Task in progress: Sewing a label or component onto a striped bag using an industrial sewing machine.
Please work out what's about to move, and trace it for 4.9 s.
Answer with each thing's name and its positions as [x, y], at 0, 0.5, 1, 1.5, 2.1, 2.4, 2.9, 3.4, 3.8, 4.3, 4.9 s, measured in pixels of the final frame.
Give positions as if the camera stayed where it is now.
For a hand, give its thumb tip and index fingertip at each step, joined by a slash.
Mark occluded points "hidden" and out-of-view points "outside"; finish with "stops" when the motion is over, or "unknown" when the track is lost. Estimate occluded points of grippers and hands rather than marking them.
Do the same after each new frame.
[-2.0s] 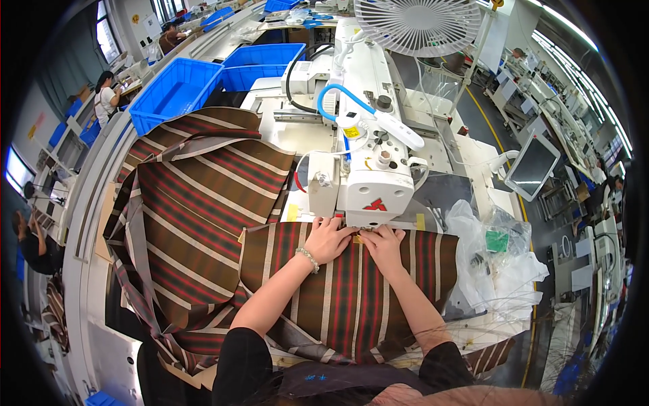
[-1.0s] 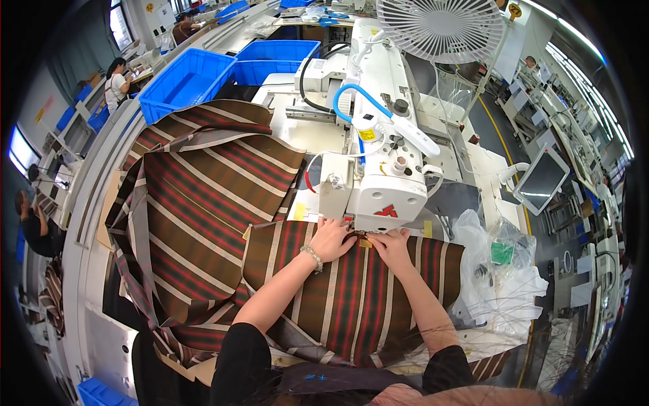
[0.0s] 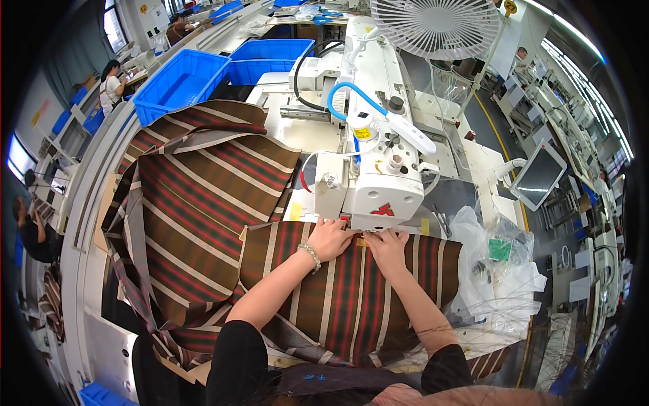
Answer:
left hand: [349, 239]/[355, 232] [347, 241]/[355, 232] [350, 243]/[359, 233] [350, 243]/[359, 233] [350, 244]/[358, 234] [348, 244]/[357, 234] [347, 244]/[357, 234] [349, 243]/[359, 233] [345, 242]/[356, 232] [344, 242]/[353, 233] [334, 240]/[337, 238]

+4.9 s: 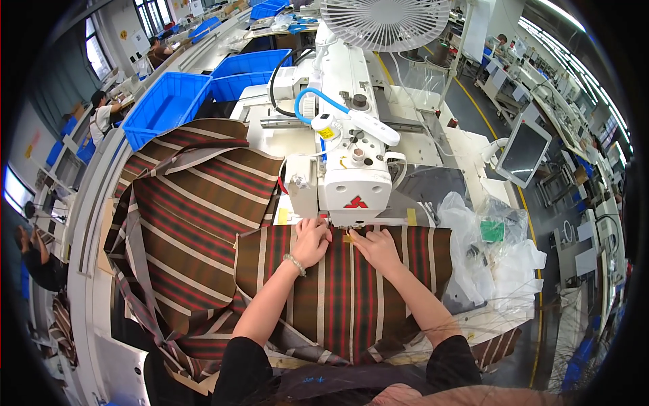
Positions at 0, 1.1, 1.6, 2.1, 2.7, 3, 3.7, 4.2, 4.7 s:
brown striped bag with gold zipper pull: [342, 286] [343, 288] [345, 298] [350, 322] [353, 343] [353, 341] [344, 321] [340, 311] [341, 313]
left hand: [324, 240]/[326, 239] [334, 232]/[324, 222] [333, 237]/[329, 235] [362, 264]/[354, 264] [366, 285]/[357, 291] [362, 287]/[353, 291] [348, 263]/[338, 261] [340, 252]/[331, 251] [338, 256]/[331, 256]
right hand: [356, 243]/[353, 231] [351, 234]/[360, 237] [352, 241]/[358, 240] [365, 274]/[372, 273] [365, 294]/[364, 297] [362, 291]/[361, 295] [345, 273]/[344, 278] [344, 293]/[343, 293] [392, 370]/[395, 369]

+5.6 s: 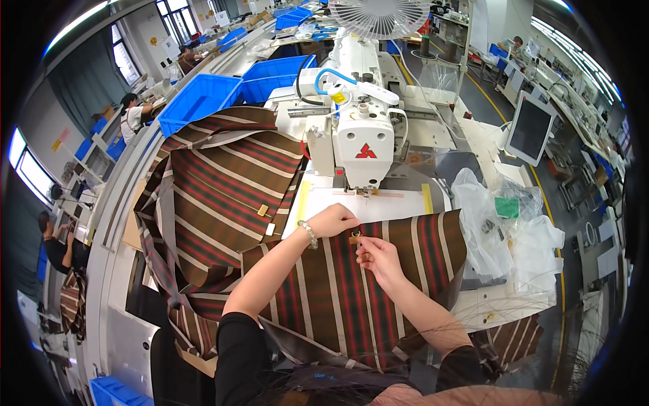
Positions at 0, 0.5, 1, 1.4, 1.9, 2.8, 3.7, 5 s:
left hand: [355, 224]/[351, 226] [359, 221]/[342, 235] [359, 231]/[356, 233] [359, 233]/[357, 232] [359, 234]/[357, 231] [356, 233]/[354, 231] [347, 221]/[338, 223] [370, 224]/[364, 222]
right hand: [362, 240]/[355, 243] [365, 239]/[364, 244] [358, 240]/[357, 244] [356, 240]/[357, 244] [357, 240]/[360, 244] [396, 379]/[409, 377] [368, 373]/[368, 356] [373, 371]/[376, 354]

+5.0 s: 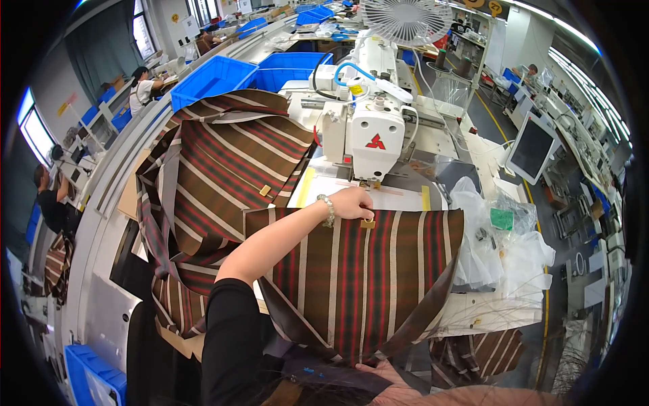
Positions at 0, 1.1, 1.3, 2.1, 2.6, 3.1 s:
brown striped bag with gold zipper pull: [357, 280] [356, 278] [355, 278] [357, 277] [356, 276] [366, 270]

